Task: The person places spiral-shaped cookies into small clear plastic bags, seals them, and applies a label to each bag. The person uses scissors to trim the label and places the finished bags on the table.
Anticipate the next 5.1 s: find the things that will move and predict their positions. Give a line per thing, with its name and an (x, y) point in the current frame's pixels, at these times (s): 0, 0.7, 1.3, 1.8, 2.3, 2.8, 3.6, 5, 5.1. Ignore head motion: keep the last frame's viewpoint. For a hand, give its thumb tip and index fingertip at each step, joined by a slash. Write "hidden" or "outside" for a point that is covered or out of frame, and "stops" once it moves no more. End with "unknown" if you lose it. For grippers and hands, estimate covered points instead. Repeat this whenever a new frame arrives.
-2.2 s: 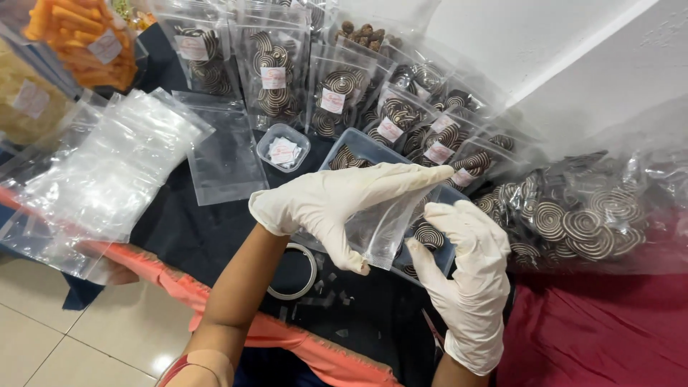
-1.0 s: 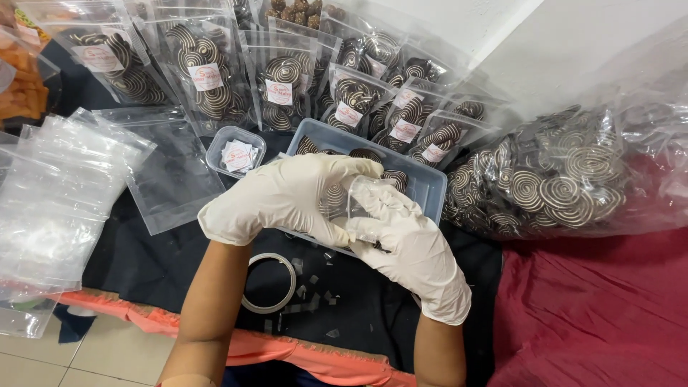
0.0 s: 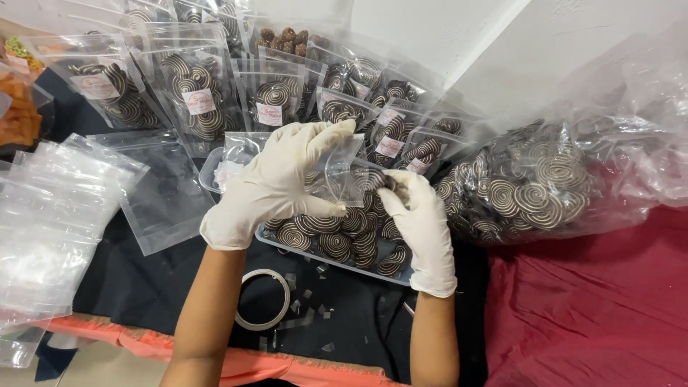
clear plastic zip bag: (296, 169) (320, 182) (342, 172) (352, 180) (406, 163) (392, 185) (402, 180) (353, 185) (357, 186)
spiral cookie: (369, 178) (374, 183) hidden hidden (379, 175) (357, 192) (361, 168) (333, 169) (338, 168)
left hand: (348, 218)/(353, 125) (365, 233)/(376, 139) (379, 222)/(368, 109) (406, 207)/(438, 176) (342, 143)/(356, 113) (349, 199)/(360, 163) (276, 210)/(358, 96) (380, 278)/(438, 163) (385, 279)/(440, 163)
right hand: (381, 191)/(385, 173) (397, 183)/(401, 165) (435, 195)/(412, 179) (381, 230)/(388, 205) (410, 231)/(408, 219) (396, 267)/(379, 197) (417, 249)/(397, 186) (441, 205)/(393, 179) (451, 205)/(389, 175)

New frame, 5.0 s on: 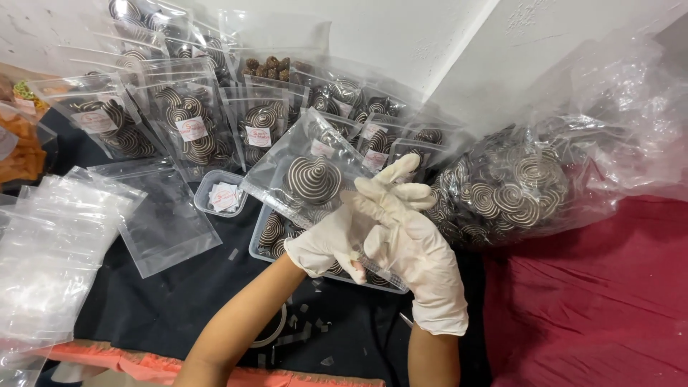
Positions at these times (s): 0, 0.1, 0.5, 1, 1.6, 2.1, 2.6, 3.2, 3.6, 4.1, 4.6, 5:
clear plastic zip bag: (333, 193) (337, 194) (318, 166) (293, 155) (293, 151) (317, 169) (320, 173) (327, 177) (272, 145) (278, 145) (291, 156) (331, 176)
spiral cookie: (314, 180) (317, 179) (293, 150) (269, 152) (264, 146) (283, 159) (283, 174) (289, 163) (242, 150) (242, 151) (255, 144) (298, 157)
spiral cookie: hidden hidden hidden hidden (402, 184) (374, 192) (354, 183) (330, 192) (262, 152) (264, 149) (291, 164) (333, 184)
left hand: (362, 279)/(413, 169) (363, 278)/(413, 168) (350, 214)/(377, 142) (311, 179)/(338, 122) (336, 184)/(342, 120) (359, 221)/(364, 129) (373, 222)/(369, 167) (366, 223)/(374, 161) (268, 164)/(294, 99) (283, 159)/(303, 124) (334, 178)/(338, 137) (370, 215)/(372, 182)
right hand: (415, 207)/(372, 186) (423, 206)/(368, 183) (427, 234)/(392, 192) (373, 217)/(386, 196) (399, 196)/(406, 178) (391, 196)/(401, 172) (427, 229)/(386, 192) (392, 218)/(369, 221) (369, 206)/(368, 192) (334, 201)/(333, 194) (360, 188)/(363, 173) (386, 204)/(400, 184)

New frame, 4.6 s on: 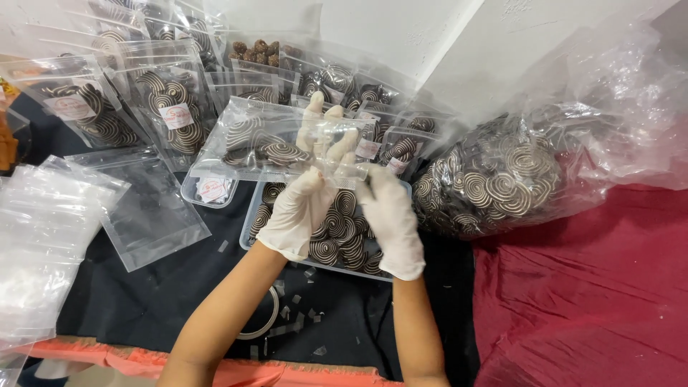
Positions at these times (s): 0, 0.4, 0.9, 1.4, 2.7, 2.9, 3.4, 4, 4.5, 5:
clear plastic zip bag: (282, 145) (323, 166) (327, 181) (356, 185) (265, 181) (263, 179) (307, 205) (304, 205) (248, 189) (272, 188)
spiral cookie: (243, 133) (289, 147) (295, 161) (322, 164) hidden hidden hidden hidden hidden hidden
spiral cookie: (282, 154) (326, 175) (337, 195) (355, 193) hidden hidden hidden hidden hidden hidden
spiral cookie: (367, 181) (365, 183) (366, 186) (387, 189) hidden hidden hidden hidden hidden hidden
spiral cookie: hidden hidden hidden hidden (310, 207) (312, 202) (357, 182) (326, 219) hidden hidden
left hand: (327, 168)/(331, 126) (363, 206)/(365, 172) (379, 244)/(372, 171) (297, 245)/(299, 212) (290, 212)/(289, 141) (289, 210)/(288, 140) (328, 242)/(335, 169) (341, 239)/(355, 172) (305, 226)/(310, 161) (303, 227)/(302, 154)
right hand: (353, 179)/(356, 163) (380, 196)/(395, 174) (384, 190)/(398, 183) (402, 196)/(406, 169) (308, 209)/(307, 198) (328, 205)/(322, 200) (381, 192)/(376, 192) (340, 228)/(321, 205) (324, 195)/(321, 179) (293, 235)/(295, 218)

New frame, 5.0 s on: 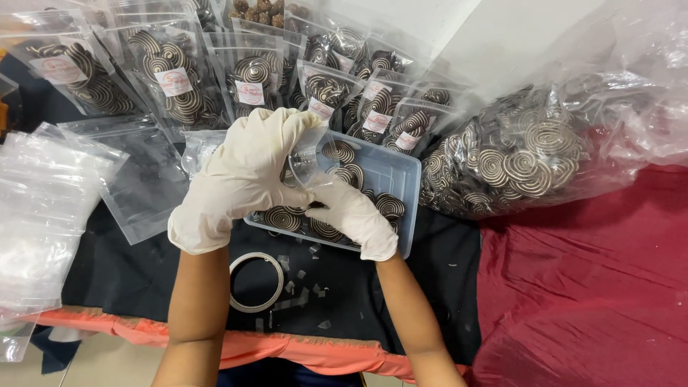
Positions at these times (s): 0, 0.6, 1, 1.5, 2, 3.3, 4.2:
clear plastic zip bag: (277, 161) (320, 175) (311, 177) (254, 160) (258, 161) (309, 183) (329, 221)
spiral cookie: hidden hidden hidden hidden hidden (352, 207) (343, 228)
left hand: (310, 203)/(310, 125) (348, 224)/(367, 143) (361, 229)/(368, 162) (290, 192)/(274, 104) (288, 196)/(275, 114) (346, 227)/(365, 168) (368, 214)/(382, 187)
right hand: (298, 211)/(300, 193) (364, 187)/(377, 155) (345, 199)/(336, 189) (293, 187)/(286, 179) (296, 204)/(295, 194) (349, 199)/(346, 186) (387, 227)/(372, 226)

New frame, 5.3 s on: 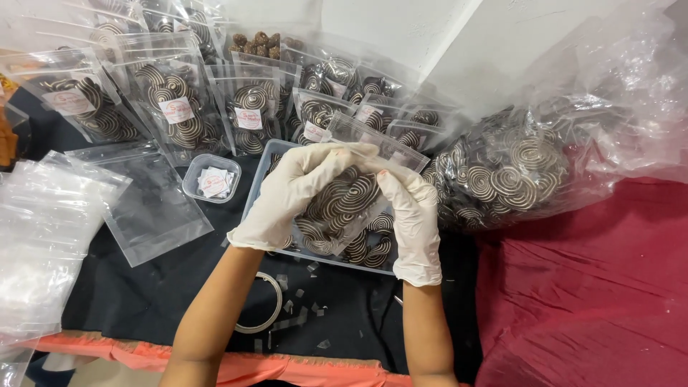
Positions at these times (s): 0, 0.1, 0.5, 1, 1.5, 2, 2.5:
clear plastic zip bag: (353, 188) (350, 189) (348, 218) (307, 202) (256, 141) (302, 165) (329, 182)
spiral cookie: (355, 193) (353, 193) (359, 214) (316, 198) hidden hidden hidden
spiral cookie: hidden hidden hidden hidden hidden (374, 164) (374, 196)
left hand: (356, 152)/(374, 154) (358, 147)/(376, 153) (350, 162)/(387, 154) (298, 167)/(341, 140) (282, 174)/(252, 76) (347, 211)/(313, 95) (393, 224)/(384, 137)
right hand: (370, 169)/(366, 158) (367, 169)/(363, 158) (374, 179)/(370, 167) (378, 168)/(379, 155) (297, 220)/(291, 205) (384, 173)/(380, 160) (379, 195)/(380, 187)

